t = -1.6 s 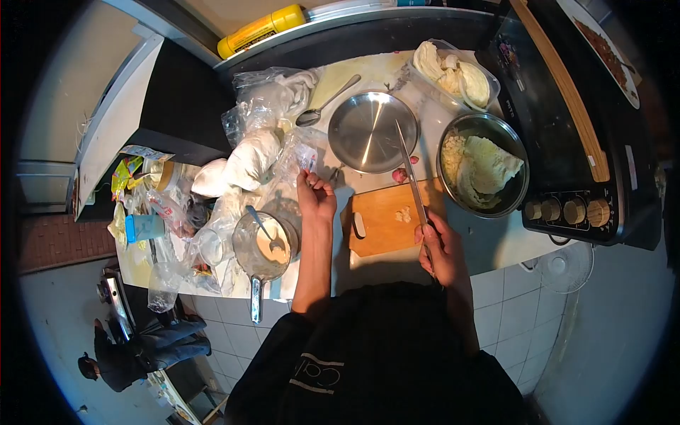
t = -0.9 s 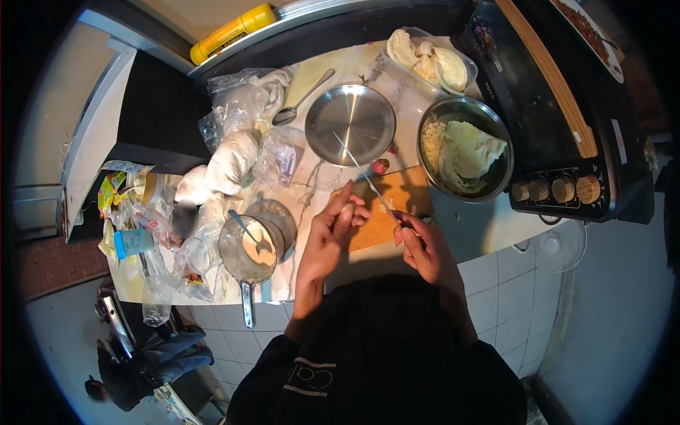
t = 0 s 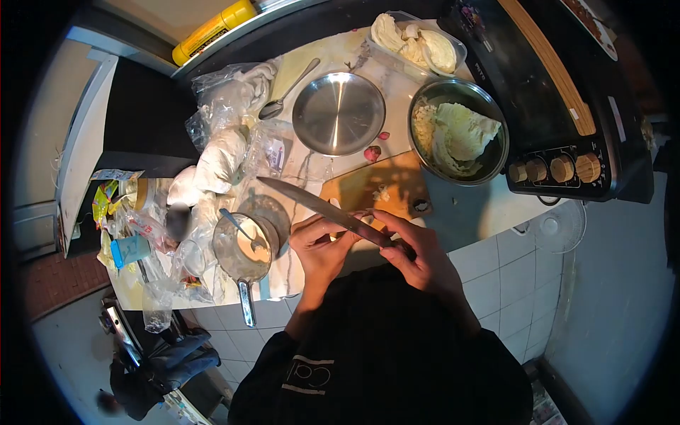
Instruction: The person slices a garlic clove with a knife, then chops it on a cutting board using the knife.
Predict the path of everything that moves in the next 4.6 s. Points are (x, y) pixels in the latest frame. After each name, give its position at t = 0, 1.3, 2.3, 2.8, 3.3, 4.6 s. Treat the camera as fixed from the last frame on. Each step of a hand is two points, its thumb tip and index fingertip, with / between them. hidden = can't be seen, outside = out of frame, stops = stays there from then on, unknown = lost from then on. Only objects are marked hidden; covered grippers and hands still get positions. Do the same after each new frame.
large kitchen knife: (338, 216) (338, 209) (346, 200) (342, 206) stops

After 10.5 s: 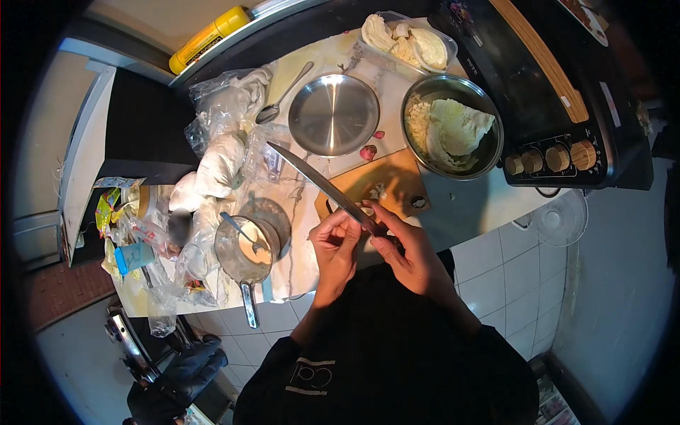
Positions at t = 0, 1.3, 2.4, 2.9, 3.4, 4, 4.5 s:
large kitchen knife: (338, 195) (339, 196) (365, 180) (345, 181) (338, 185) (348, 181) (320, 172)
small clear plastic bag with label: (266, 154) (266, 154) (266, 154) (266, 154) (266, 150) (273, 164) (273, 169)
left hand: (357, 221)/(357, 208) (363, 218)/(369, 212) (313, 198)/(310, 188) (271, 163)/(255, 154) (270, 149)/(268, 158) (295, 179)/(290, 171) (285, 184)/(284, 176)
right hand: (370, 242)/(373, 203) (368, 236)/(369, 202) (385, 206)/(386, 197) (371, 202)/(371, 198) (367, 203)/(368, 201) (372, 200)/(372, 203) (332, 180)/(333, 189)

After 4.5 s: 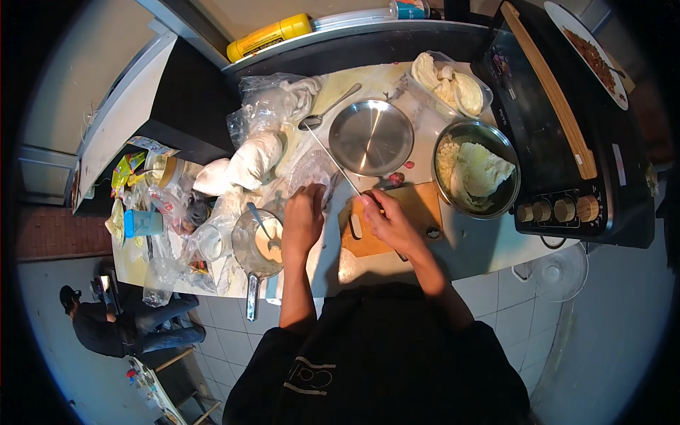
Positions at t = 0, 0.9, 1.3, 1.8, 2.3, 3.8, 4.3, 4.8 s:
large kitchen knife: (353, 186) (317, 193) (318, 178) (363, 197) (377, 218) (380, 224) (381, 224) (388, 225)
garlic clove: hidden (328, 237) (329, 234) (343, 229) (367, 236) (370, 220) stops
left hand: (319, 190)/(318, 183) (335, 235)/(333, 234) (334, 233)/(332, 232) (347, 230)/(342, 217) (357, 229)/(370, 226) (363, 224)/(372, 215) stops
right hand: (363, 196)/(361, 204) (317, 203)/(323, 204) (317, 192)/(322, 192) (370, 230)/(372, 230) (389, 252)/(393, 234) (393, 251)/(392, 236) (396, 255)/(394, 240) (401, 257)/(402, 239)

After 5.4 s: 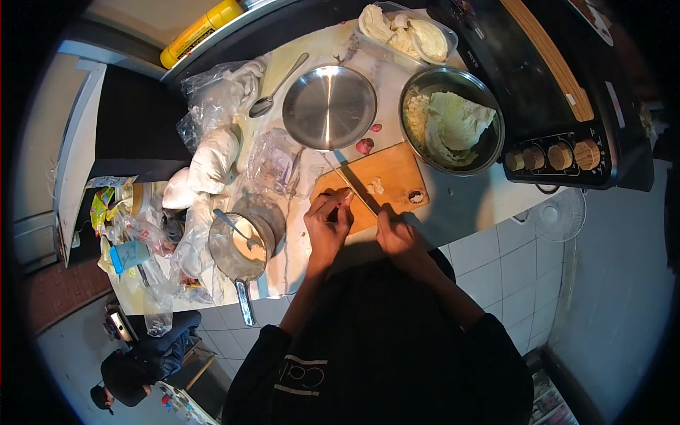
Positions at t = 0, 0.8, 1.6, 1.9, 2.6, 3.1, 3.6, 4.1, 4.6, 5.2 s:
large kitchen knife: (364, 198) (362, 198) (367, 188) (375, 176) (378, 169) (366, 165) (353, 168) (320, 182) (329, 182) (306, 183)
garlic clove: (348, 197) (349, 197) (342, 198) (377, 209) stops
small clear plastic bag with label: (275, 160) (275, 160) (275, 160) (275, 160) (275, 160) (275, 160) (264, 158) (267, 161) (276, 162) (305, 181)
left hand: (345, 201)/(348, 191) (344, 203)/(347, 191) (343, 199)/(340, 191) (365, 207)/(361, 197) (357, 201)/(357, 198) (288, 184)/(282, 173) (277, 178)/(269, 172) (263, 185)/(240, 163) (240, 171)/(238, 155) (271, 188)/(280, 172)
right hand: (380, 228)/(380, 209) (378, 226)/(378, 210) (380, 216)/(385, 199) (378, 212)/(387, 198) (381, 206)/(389, 194) (376, 205)/(384, 200) (367, 206)/(374, 198) (350, 205)/(353, 195) (368, 197)/(364, 181) (330, 195)/(335, 198)

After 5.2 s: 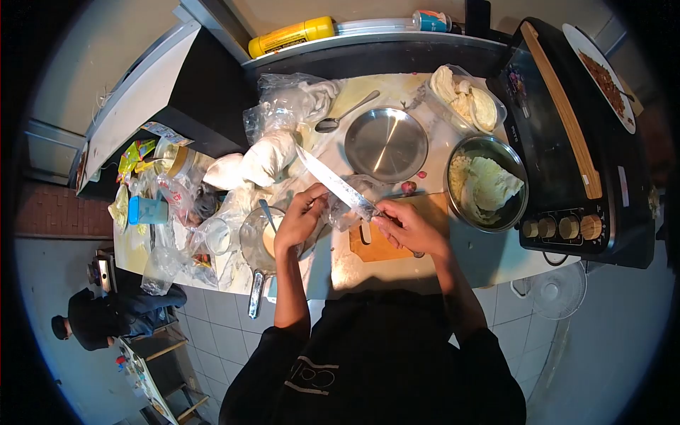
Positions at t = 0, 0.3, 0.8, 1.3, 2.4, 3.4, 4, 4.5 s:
large kitchen knife: (357, 202) (360, 206) (362, 197) (394, 189) (399, 200) (426, 226) (402, 240) (421, 243)
garlic clove: (406, 243) (406, 243) (406, 243) (406, 243) (406, 243) (397, 238) (388, 226) (392, 224)
small clear plastic bag with label: (353, 202) (352, 202) (356, 199) (340, 189) (329, 173) stops
left hand: (325, 197)/(336, 186) (321, 187)/(332, 180) (330, 196)/(346, 183) (314, 187)/(325, 173) (326, 188)/(311, 159) (396, 243)/(396, 230) (385, 229)/(388, 220) (387, 223)/(385, 214)
right hand: (375, 218)/(378, 222) (381, 227)/(382, 230) (379, 215)/(384, 223) (413, 210)/(406, 215) (414, 232)/(417, 218) (434, 260)/(441, 248) (405, 275)/(413, 263) (415, 272)/(420, 273)

